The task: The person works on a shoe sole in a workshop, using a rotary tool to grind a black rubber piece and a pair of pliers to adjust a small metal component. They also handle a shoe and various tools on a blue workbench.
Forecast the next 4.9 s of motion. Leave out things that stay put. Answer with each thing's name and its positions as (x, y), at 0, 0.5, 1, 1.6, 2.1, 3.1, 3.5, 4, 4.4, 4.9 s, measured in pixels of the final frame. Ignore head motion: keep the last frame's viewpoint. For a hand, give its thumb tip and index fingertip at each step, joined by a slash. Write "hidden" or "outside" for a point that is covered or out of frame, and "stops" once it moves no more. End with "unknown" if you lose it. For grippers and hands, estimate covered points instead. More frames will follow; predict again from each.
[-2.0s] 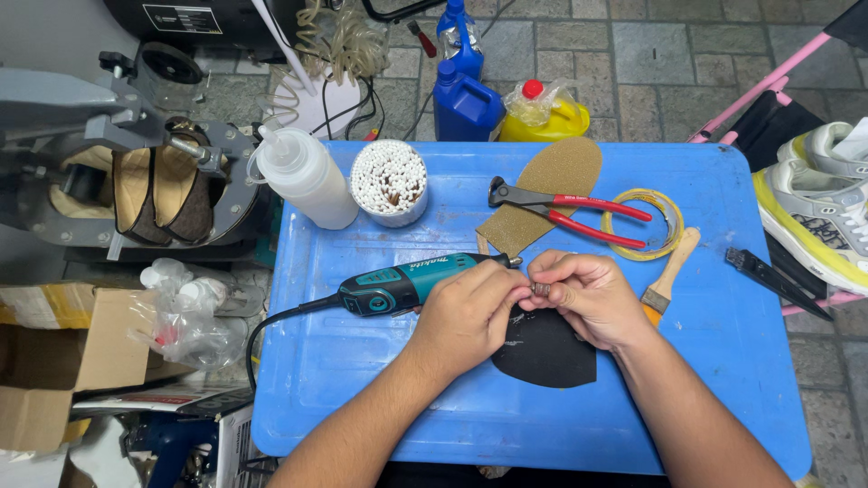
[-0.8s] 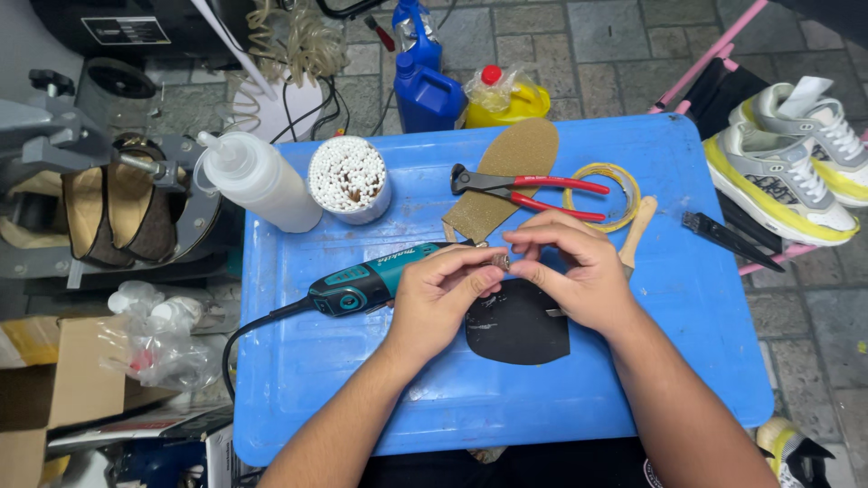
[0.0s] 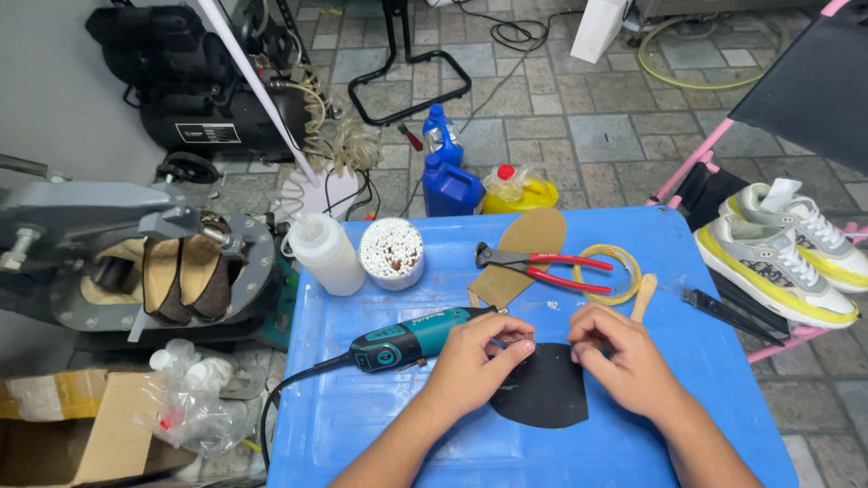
small yellow-handled screwdriver: (573, 352) (571, 320) (567, 329) (567, 331) (572, 331) (574, 334) hidden hidden hidden hidden
right hand: (573, 353)/(574, 345) (549, 330)/(546, 316) (540, 344)/(537, 327) (550, 349)/(540, 330) stops

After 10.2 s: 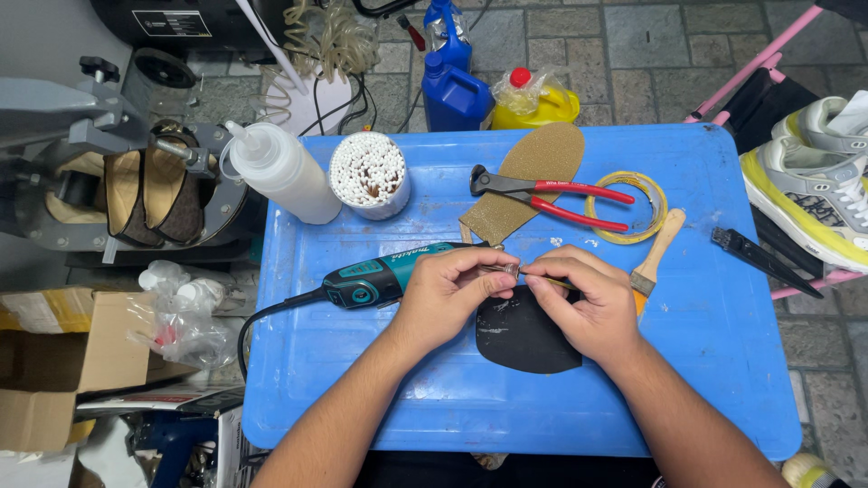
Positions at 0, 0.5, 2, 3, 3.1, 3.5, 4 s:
left hand: (505, 278)/(513, 262) (505, 279)/(508, 262) (512, 292)/(505, 277) (512, 286)/(510, 275) (511, 289)/(508, 278) (509, 295)/(512, 285) (516, 295)/(520, 263)

